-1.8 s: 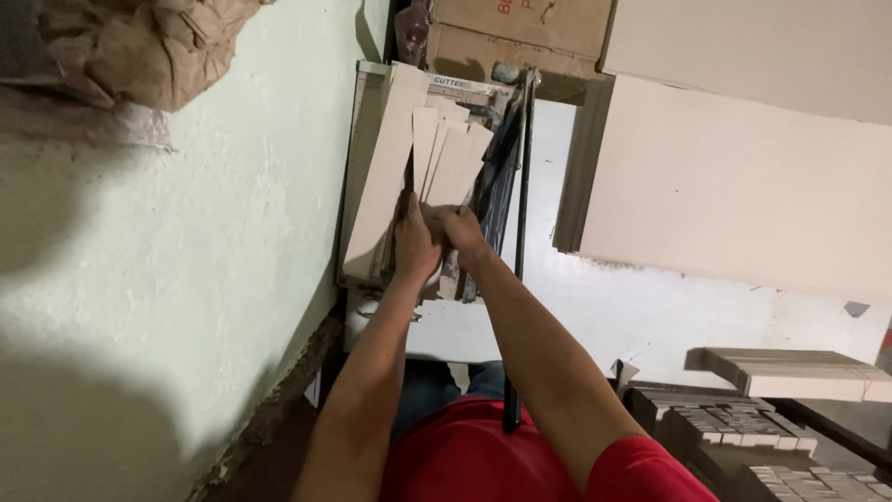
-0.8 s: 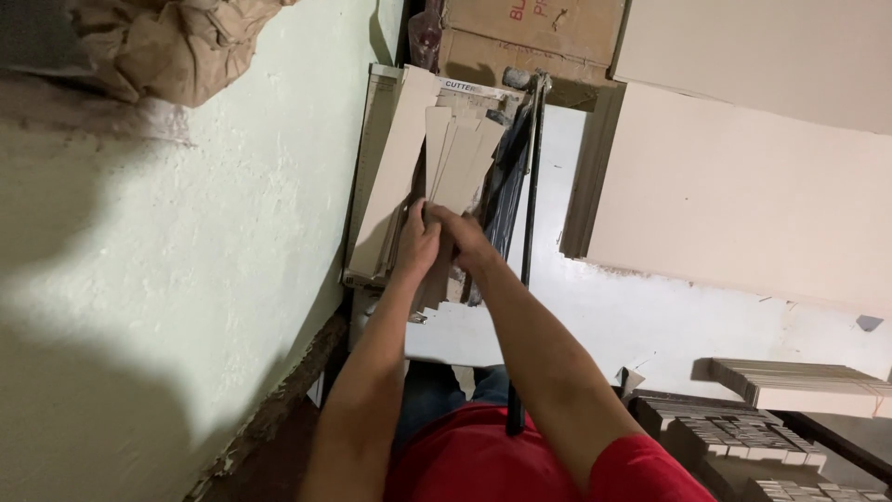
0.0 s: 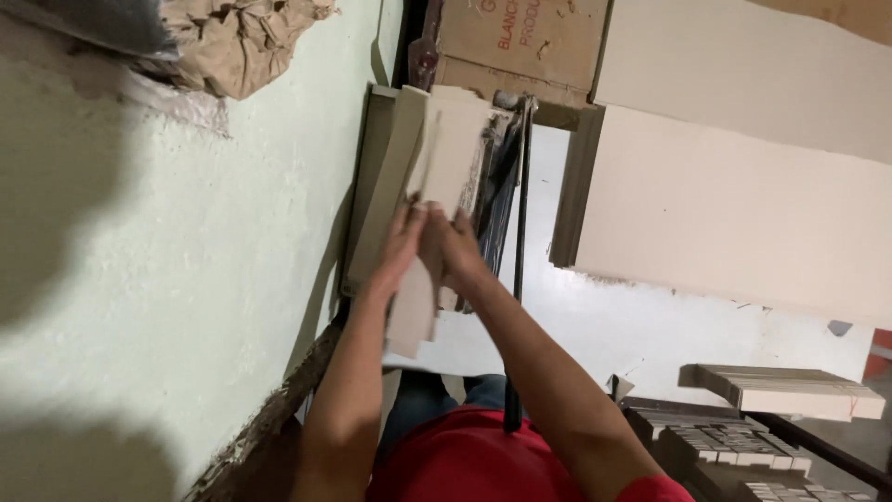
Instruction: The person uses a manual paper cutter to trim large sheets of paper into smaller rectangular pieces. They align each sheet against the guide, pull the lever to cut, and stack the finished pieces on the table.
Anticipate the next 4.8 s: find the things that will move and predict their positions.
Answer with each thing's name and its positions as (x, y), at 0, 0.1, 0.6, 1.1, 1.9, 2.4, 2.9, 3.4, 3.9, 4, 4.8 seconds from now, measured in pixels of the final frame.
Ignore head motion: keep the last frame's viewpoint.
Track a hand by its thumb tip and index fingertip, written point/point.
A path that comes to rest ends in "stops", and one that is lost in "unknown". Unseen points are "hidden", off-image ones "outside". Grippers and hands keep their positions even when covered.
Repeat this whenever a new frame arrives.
bundle of cut paper strips: (433, 212) (416, 203) (403, 195) (408, 253) (417, 315) (415, 366) (675, 413) (616, 349) (612, 339) (606, 338) (601, 342)
left hand: (433, 199)/(418, 198) (411, 186)/(400, 188) (409, 186)/(375, 195) (413, 248)/(382, 260) (430, 322)/(388, 302) (433, 375)/(387, 302) outside/(679, 393) (586, 381)/(629, 347) (614, 374)/(605, 324) (593, 365)/(602, 326) (580, 368)/(614, 330)
right hand: (430, 200)/(449, 208) (419, 190)/(430, 201) (404, 181)/(414, 191) (415, 234)/(423, 248) (436, 304)/(431, 302) (431, 380)/(436, 307) (661, 468)/(644, 402) (634, 425)/(633, 407) (600, 368)/(638, 340) (588, 369)/(618, 337) (612, 370)/(628, 323)

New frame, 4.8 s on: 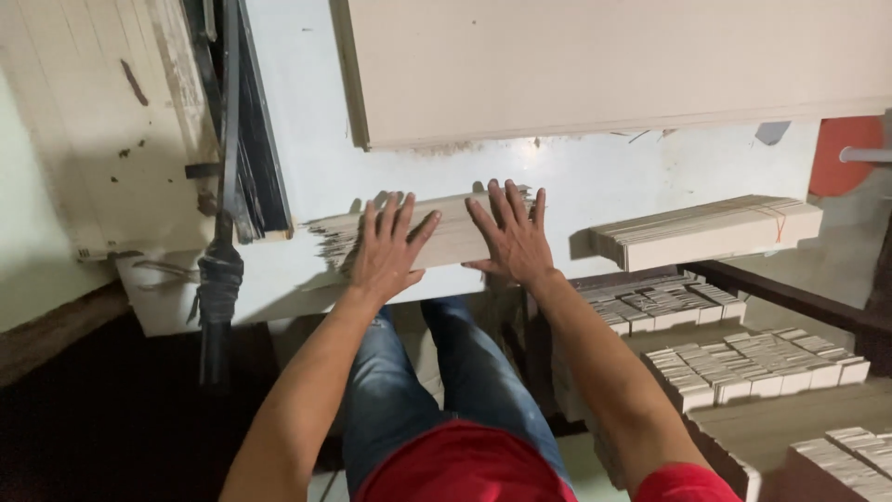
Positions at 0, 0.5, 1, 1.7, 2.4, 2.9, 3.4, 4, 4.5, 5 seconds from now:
bundle of cut paper strips: (435, 231) (437, 222) (485, 304) (497, 272) (493, 263) (440, 231) (433, 223) stops
left hand: (419, 272)/(440, 212) (444, 271)/(439, 199) (475, 341)/(464, 222) (495, 310)/(472, 213) (497, 293)/(490, 195) (451, 264)/(466, 199) (454, 268)/(456, 211) (413, 260)/(414, 194) (416, 257)/(414, 194) (448, 268)/(451, 207)
right hand: (461, 264)/(465, 198) (520, 251)/(600, 197) (468, 368)/(518, 229) (404, 427)/(545, 377) (443, 315)/(474, 226) (497, 276)/(478, 199) (492, 263)/(485, 192) (453, 267)/(474, 187) (456, 263)/(473, 193) (474, 262)/(491, 194)

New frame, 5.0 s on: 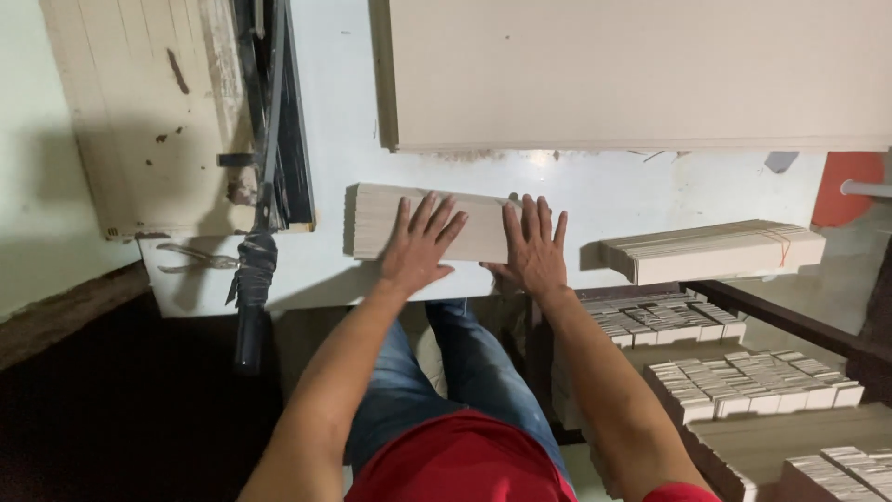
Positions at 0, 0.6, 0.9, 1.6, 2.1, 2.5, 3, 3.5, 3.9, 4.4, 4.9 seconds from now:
bundle of cut paper strips: (449, 226) (446, 228) (446, 229) (457, 236) (569, 337) (583, 462) outside outside outside outside outside
left hand: (460, 275)/(468, 216) (457, 262)/(474, 203) (457, 261)/(473, 203) (468, 270)/(477, 204) (637, 359)/(563, 264) outside/(606, 379) outside outside outside outside outside
right hand: (485, 270)/(506, 206) (535, 275)/(572, 237) (532, 251)/(555, 228) (531, 340)/(538, 334) (545, 375)/(548, 360) (554, 488)/(562, 457) outside outside outside outside outside

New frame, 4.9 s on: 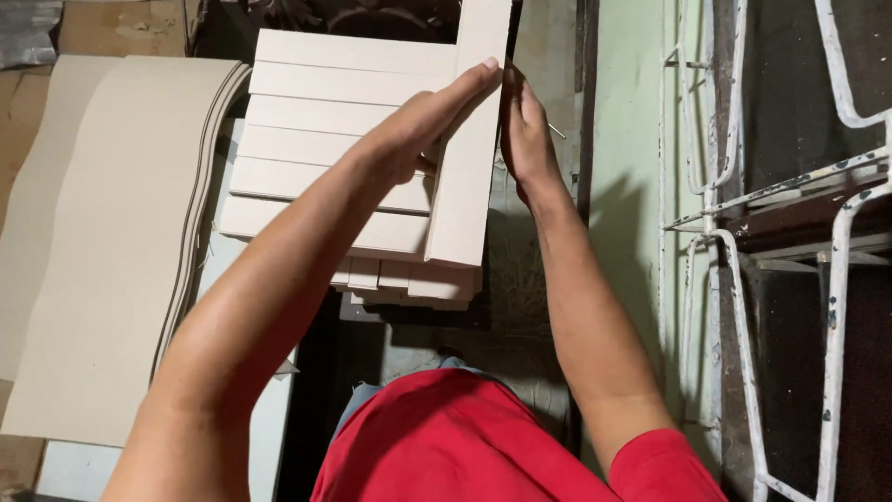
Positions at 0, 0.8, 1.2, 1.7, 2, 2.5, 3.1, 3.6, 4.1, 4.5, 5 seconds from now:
bundle of cut paper strips: (470, 123) (473, 127) (477, 127) (482, 125) (482, 132) (484, 130) (480, 125) (478, 128) (482, 112) (486, 114) (513, 133)
left hand: (497, 61)/(506, 88) (463, 93)/(449, 85) (461, 98)/(451, 86) (436, 118)/(441, 93) (431, 146)/(437, 106) (430, 136)/(435, 94) (430, 115)/(442, 78) (444, 115)/(452, 75) (449, 18)/(492, 19) (465, 18)/(460, 4) (239, 118)/(313, 76)
right hand: (509, 80)/(499, 58) (539, 78)/(496, 64) (537, 95)/(511, 73) (566, 130)/(538, 81) (550, 157)/(491, 109) (544, 149)/(462, 109) (550, 234)/(533, 160) (530, 244)/(511, 162) (554, 49)/(536, 11) (528, 36)/(453, 31) (589, 175)/(571, 159)

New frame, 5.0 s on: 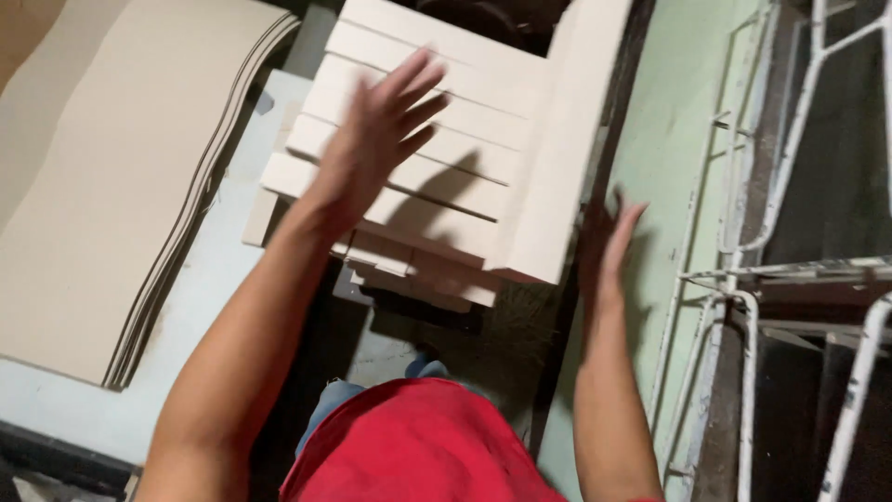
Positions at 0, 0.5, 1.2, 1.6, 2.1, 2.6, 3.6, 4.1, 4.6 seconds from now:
large beige paper sheet: (118, 181) (118, 181) (118, 181) (118, 181) (118, 181) (118, 181) (112, 163) (68, 168) (78, 188)
left hand: (364, 83)/(426, 58) (221, 370)/(248, 354) outside outside outside outside (76, 376)/(94, 381) outside/(24, 367) outside/(1, 438)
right hand: (636, 215)/(613, 195) (453, 401)/(457, 395) (354, 403)/(371, 389) (305, 397)/(325, 378) (244, 377)/(264, 359) (206, 338)/(193, 309) (162, 366)/(168, 319) (198, 345)/(196, 324) (66, 271)/(63, 290)

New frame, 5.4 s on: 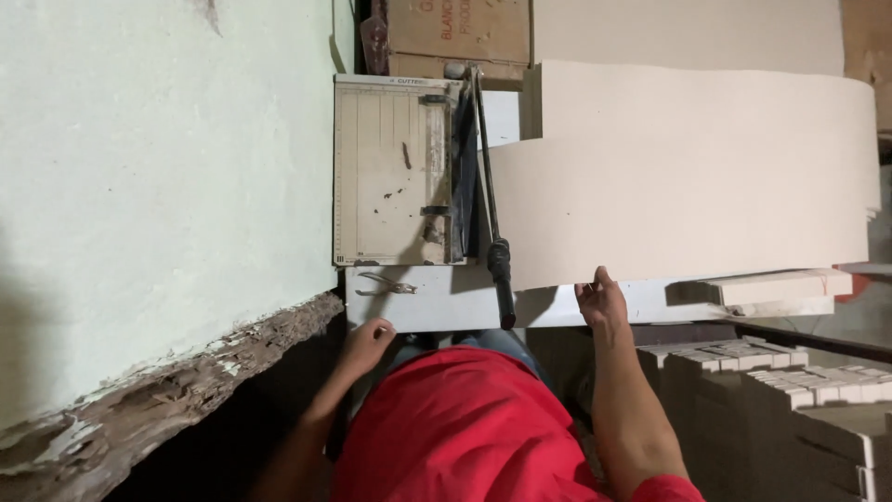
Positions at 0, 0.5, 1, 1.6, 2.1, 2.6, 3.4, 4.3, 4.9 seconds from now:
large beige paper sheet: (683, 206) (682, 210) (670, 186) (666, 185) (677, 190) (671, 207) (654, 189) (641, 197) (648, 197)
left hand: (394, 330)/(394, 329) (381, 323)/(380, 321) (382, 324)/(380, 322) (378, 325)/(378, 323) (375, 319)/(371, 318) (376, 312)/(374, 312) (393, 302)/(390, 300) (463, 221)/(465, 174) (456, 216)/(465, 183)
right hand: (602, 270)/(607, 276) (594, 266)/(596, 275) (513, 255)/(514, 247) (487, 253)/(490, 248) (578, 236)/(573, 246) (579, 252)/(578, 266) (553, 236)/(551, 241) (546, 234)/(541, 240) (477, 285)/(490, 260)

